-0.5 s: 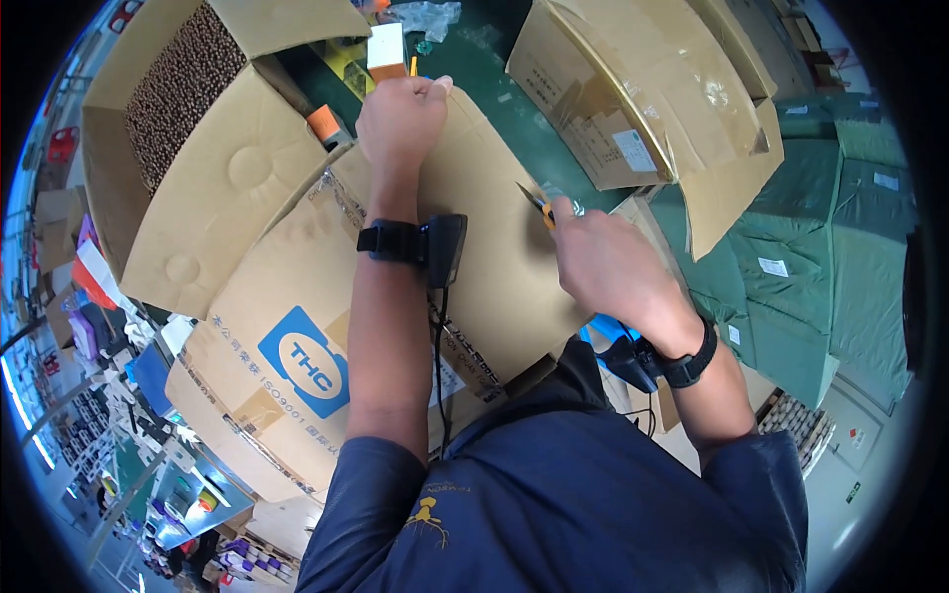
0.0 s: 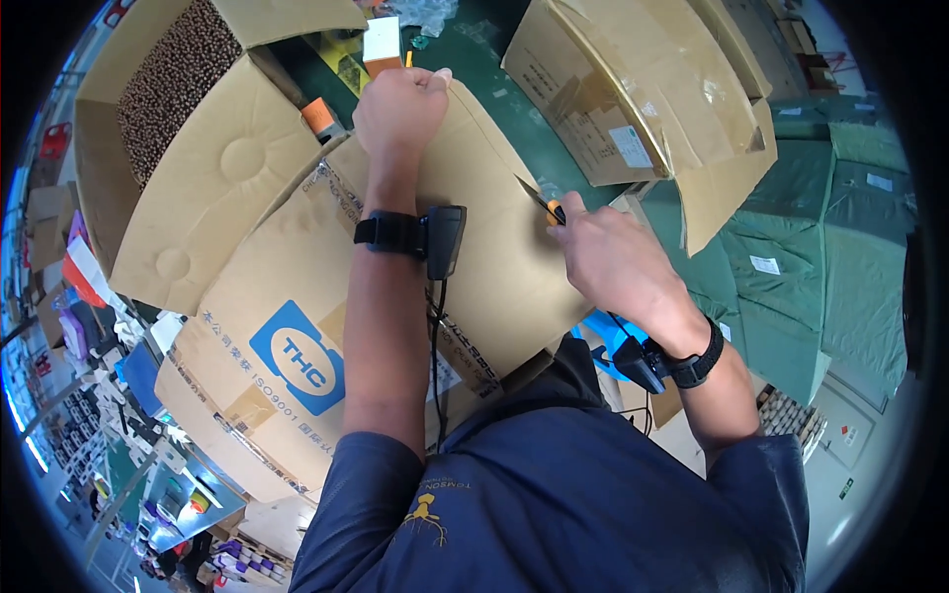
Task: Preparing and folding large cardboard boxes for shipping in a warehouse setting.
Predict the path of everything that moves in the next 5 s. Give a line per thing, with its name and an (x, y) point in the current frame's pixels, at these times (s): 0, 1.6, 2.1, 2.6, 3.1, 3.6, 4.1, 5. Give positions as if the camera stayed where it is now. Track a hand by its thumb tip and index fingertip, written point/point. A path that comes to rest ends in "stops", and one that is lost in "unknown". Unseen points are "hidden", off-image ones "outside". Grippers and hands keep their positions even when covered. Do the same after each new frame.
orange and black utility knife: (552, 209) (553, 210) (553, 201) (547, 201) (559, 217) (554, 215) (553, 219) (579, 247)
right hand: (561, 235)/(582, 227) (567, 236)/(595, 238) (560, 217)/(584, 219) (558, 217)/(576, 215) (566, 233)/(588, 234) (563, 234)/(582, 230) (570, 236)/(582, 232) (589, 267)/(610, 264)

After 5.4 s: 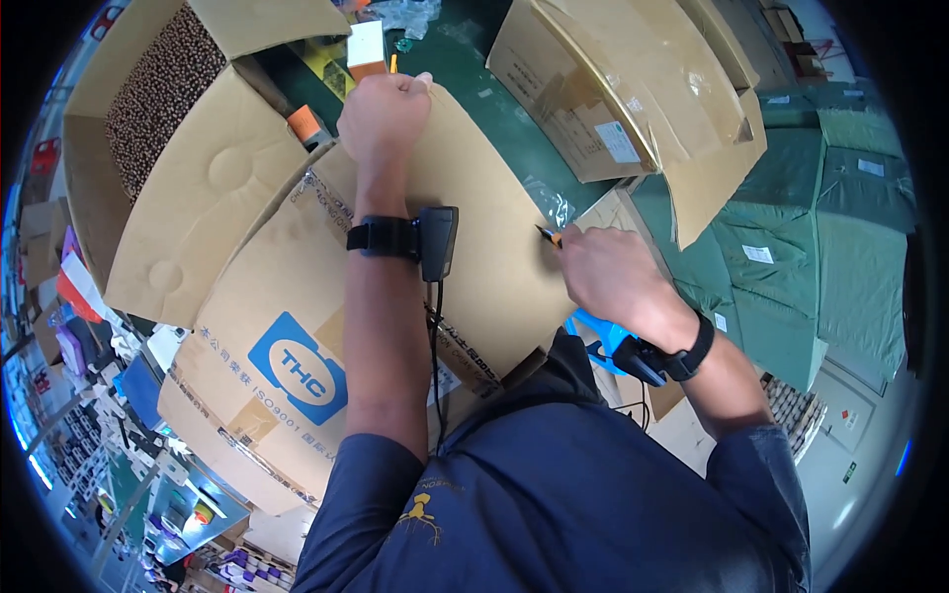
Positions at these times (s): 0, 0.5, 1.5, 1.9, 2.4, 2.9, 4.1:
orange and black utility knife: (555, 240) (575, 255) (574, 259) (603, 287) (587, 272) (593, 285) (603, 307)
right hand: (563, 256)/(583, 251) (587, 271)/(605, 269) (581, 277)/(601, 273) (610, 302)/(629, 302) (591, 289)/(611, 281) (605, 301)/(620, 297) (615, 325)/(631, 320)

